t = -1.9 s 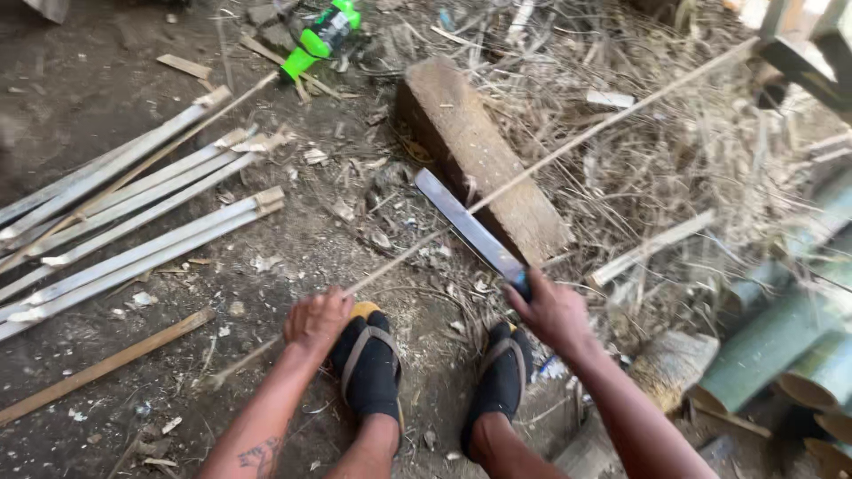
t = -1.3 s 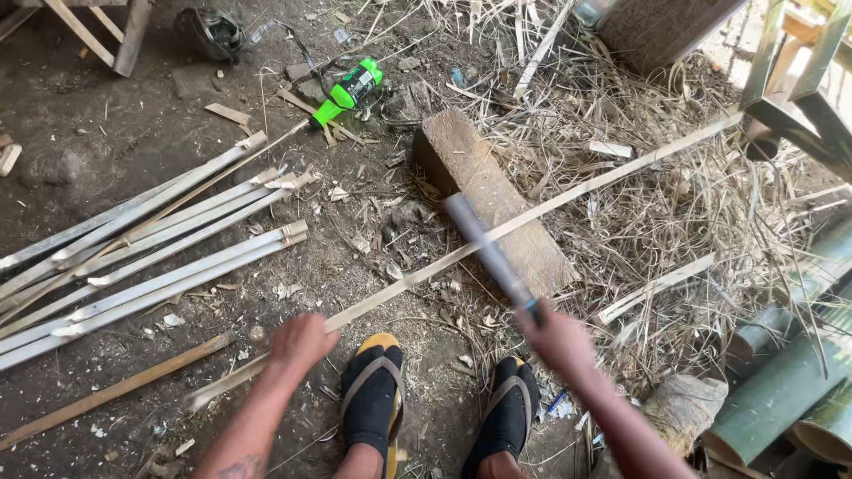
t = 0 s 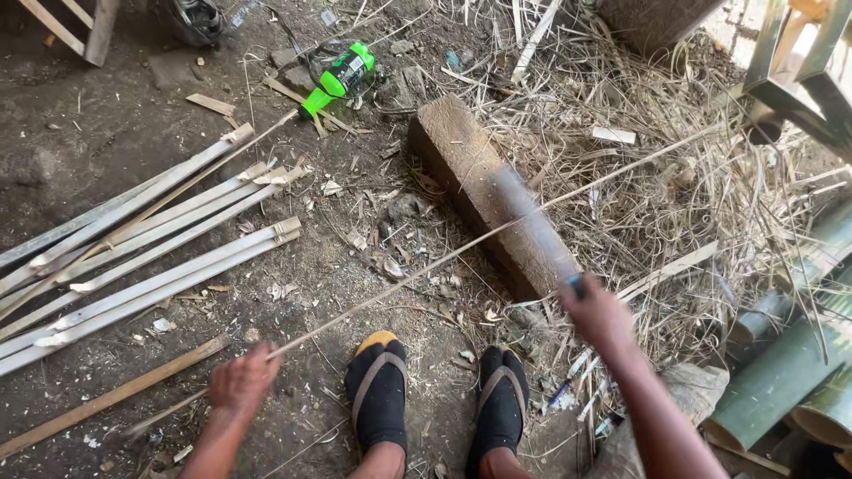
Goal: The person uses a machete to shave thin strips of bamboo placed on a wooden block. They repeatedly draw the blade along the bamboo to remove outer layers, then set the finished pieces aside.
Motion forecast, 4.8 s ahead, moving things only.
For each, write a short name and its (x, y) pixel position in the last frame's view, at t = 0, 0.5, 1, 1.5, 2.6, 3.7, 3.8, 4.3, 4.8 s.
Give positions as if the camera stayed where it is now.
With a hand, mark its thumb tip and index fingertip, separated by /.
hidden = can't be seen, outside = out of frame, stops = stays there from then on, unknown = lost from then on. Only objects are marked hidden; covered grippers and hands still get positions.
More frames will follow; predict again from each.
machete: (543, 237) (437, 312) (528, 253) (458, 273) (497, 275) (462, 290) (445, 314) (529, 268) (520, 266)
long thin bamboo strip: (446, 258) (490, 227) (459, 250) (489, 219) (481, 246) (412, 286) (376, 300) (379, 308) (375, 311)
left hand: (282, 351)/(272, 347) (374, 298)/(366, 312) (308, 333)/(303, 333) (373, 307)/(368, 321) (393, 295)/(390, 279) (358, 320)/(346, 333) (350, 318)/(333, 335) (412, 283)/(413, 280) (387, 310)/(371, 320)
right hand: (562, 285)/(578, 294) (480, 346)/(499, 332) (545, 296)/(557, 300) (480, 333)/(494, 336) (509, 320)/(533, 319) (493, 325)/(515, 338) (492, 335)/(516, 343) (539, 307)/(557, 326) (535, 309)/(552, 334)

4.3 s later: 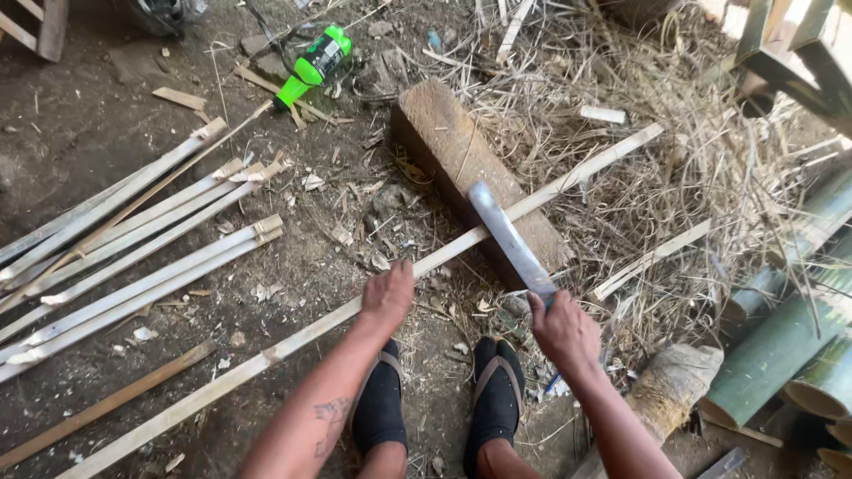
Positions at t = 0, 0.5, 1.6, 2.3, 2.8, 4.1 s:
machete: (519, 253) (511, 252) (434, 312) (580, 211) (451, 296) (450, 296)
long thin bamboo strip: (366, 302) (362, 306) (364, 310) (308, 328) (381, 302) (381, 297)
left hand: (399, 274)/(400, 271) (374, 305)/(358, 316) (388, 305)/(379, 317) (291, 346)/(284, 361) (385, 305)/(387, 304) (385, 290)/(380, 302)
right hand: (531, 293)/(550, 310) (527, 296)/(545, 320) (476, 339)/(499, 348) (589, 248)/(602, 282) (483, 326)/(508, 336) (484, 331)/(507, 341)

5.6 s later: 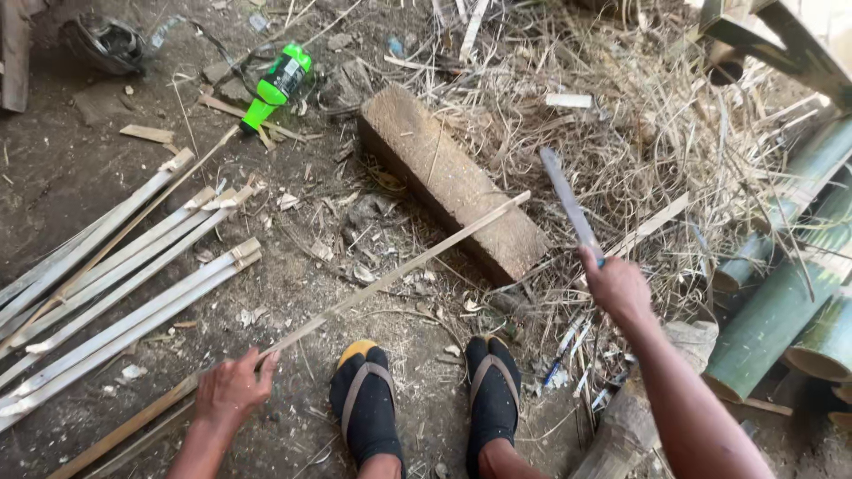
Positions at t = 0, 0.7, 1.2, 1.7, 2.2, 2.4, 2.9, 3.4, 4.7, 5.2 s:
machete: (576, 216) (533, 196) (533, 196) (573, 284) (579, 270) (583, 278) (516, 251) (479, 257) (536, 244) (579, 242)
long thin bamboo strip: (286, 341) (275, 319) (479, 109) (463, 249) (461, 233) (410, 261) (401, 271) (360, 300) (355, 313) (344, 316)
left hand: (269, 357)/(256, 369) (346, 302)/(345, 295) (445, 234)/(454, 242) (361, 311)/(350, 284) (430, 272)/(418, 240) (385, 284)/(379, 277) (405, 282)/(392, 285) (365, 309)/(355, 311) (354, 323)/(341, 318) (370, 313)/(360, 310)
right hand: (581, 247)/(595, 284) (481, 283)/(489, 286) (389, 318)/(395, 303) (568, 299)/(585, 289) (573, 326)/(580, 332) (550, 346)/(568, 340) (548, 319)/(561, 285) (504, 319)/(524, 305) (551, 293)/(569, 291) (583, 297)/(594, 306)

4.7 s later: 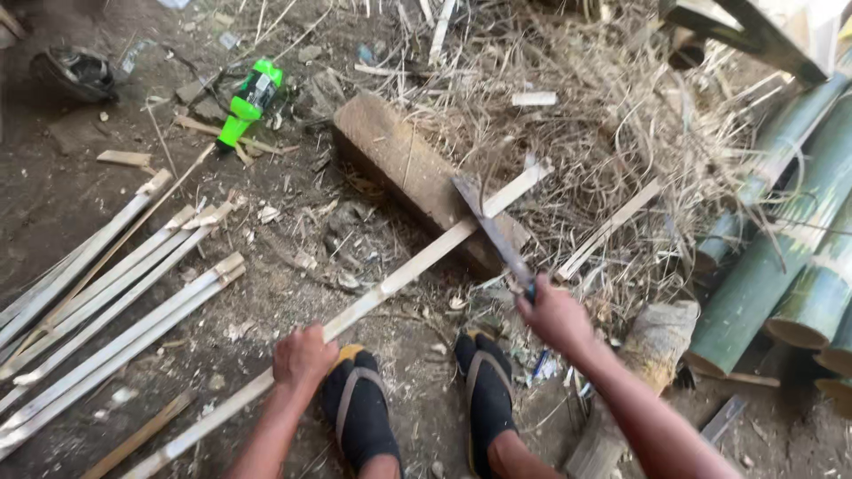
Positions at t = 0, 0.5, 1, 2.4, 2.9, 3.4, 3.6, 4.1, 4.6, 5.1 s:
machete: (502, 245) (543, 240) (706, 274) (527, 146) (539, 184) (528, 256) (569, 258) (550, 272) (455, 293) (485, 255)
long thin bamboo strip: (333, 329) (321, 333) (459, 264) (379, 223) (391, 231) (376, 289) (346, 295) (385, 297) (369, 316) (367, 308)
tangled heap of bamboo shavings: (586, 138) (586, 138) (586, 138) (536, 56) (499, 52) stops
left hand: (332, 339)/(319, 335) (347, 327)/(338, 325) (471, 270)/(469, 246) (385, 238)/(371, 210) (391, 243)/(389, 211) (390, 296)/(371, 271) (347, 306)/(334, 308) (396, 306)/(386, 289) (378, 317)/(372, 319) (371, 311)/(365, 311)
right hand: (522, 291)/(541, 288) (553, 292)/(566, 300) (639, 284)/(640, 291) (491, 175)/(492, 179) (508, 210)/(510, 211) (533, 323)/(554, 302) (546, 303)/(549, 303) (545, 332)/(574, 319) (492, 336)/(512, 338) (499, 320)/(509, 330)

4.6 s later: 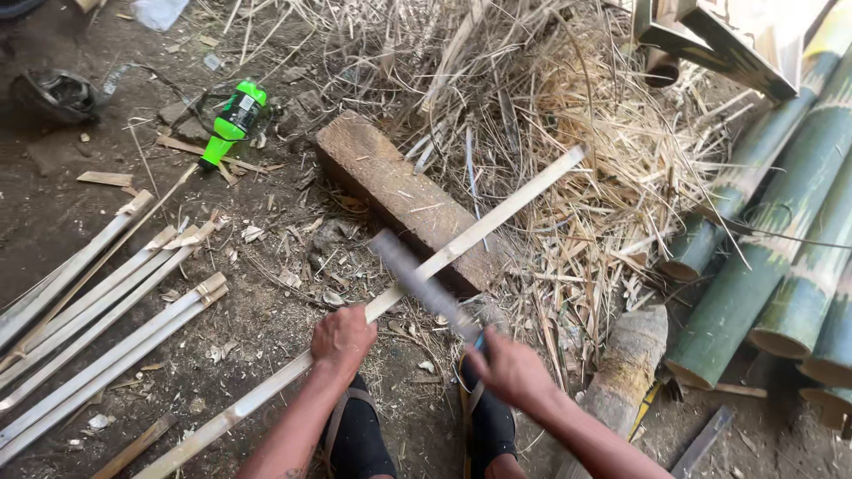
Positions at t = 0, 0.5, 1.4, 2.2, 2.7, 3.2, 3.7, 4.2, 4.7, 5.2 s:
machete: (437, 298) (464, 259) (516, 242) (511, 240) (484, 249) (426, 301) (460, 271) (493, 240) (435, 290) (491, 230)
long thin bamboo strip: (353, 323) (351, 316) (335, 331) (281, 356) (293, 361) (291, 354) (289, 354) (342, 319) (345, 316) (314, 331)
left hand: (362, 324)/(356, 326) (354, 319)/(348, 319) (364, 328)/(348, 309) (299, 355)/(292, 350) (304, 360)/(293, 360) (294, 356)/(290, 357) (300, 349)/(290, 342) (352, 315)/(346, 319) (360, 295)/(359, 307) (313, 329)/(307, 340)
right hand: (475, 338)/(494, 338) (481, 321)/(492, 331) (524, 285)/(541, 291) (522, 288)/(537, 293) (502, 303)/(518, 307) (476, 324)/(492, 308) (487, 312)/(508, 307) (507, 289)/(524, 304) (478, 307)/(498, 308) (507, 271)/(526, 274)

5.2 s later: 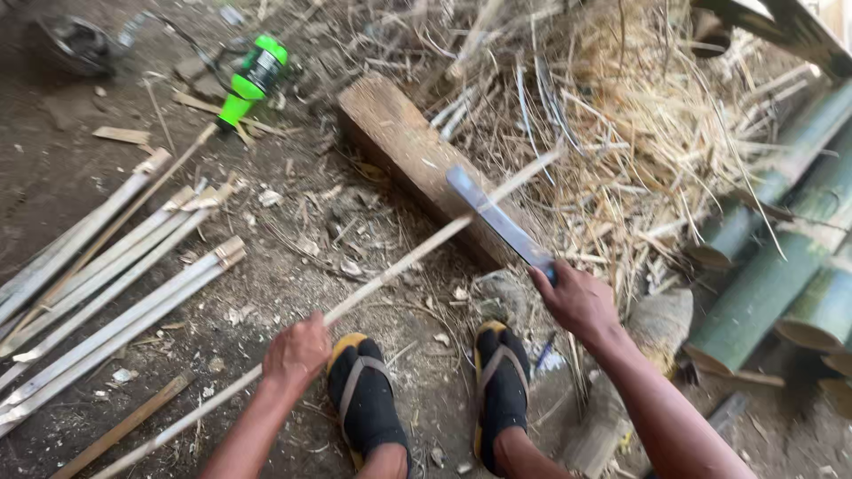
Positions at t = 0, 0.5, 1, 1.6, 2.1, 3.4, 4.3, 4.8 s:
machete: (509, 232) (541, 215) (424, 305) (534, 211) (556, 204) (446, 277) (459, 266) (517, 241)
long thin bamboo strip: (324, 323) (314, 328) (352, 311) (298, 339) (289, 344) (315, 320) (351, 314) (344, 326)
left hand: (323, 321)/(316, 333) (312, 331)/(311, 337) (381, 296)/(381, 302) (301, 339)/(294, 359) (290, 349)/(282, 366) (328, 313)/(319, 330) (373, 296)/(365, 310) (348, 320)/(338, 332)
right hand: (523, 275)/(542, 279) (561, 252)/(576, 269) (477, 321)/(490, 315) (553, 250)/(570, 259) (563, 245)/(578, 266) (490, 311)/(507, 308) (492, 305)/(505, 296) (534, 276)/(547, 290)

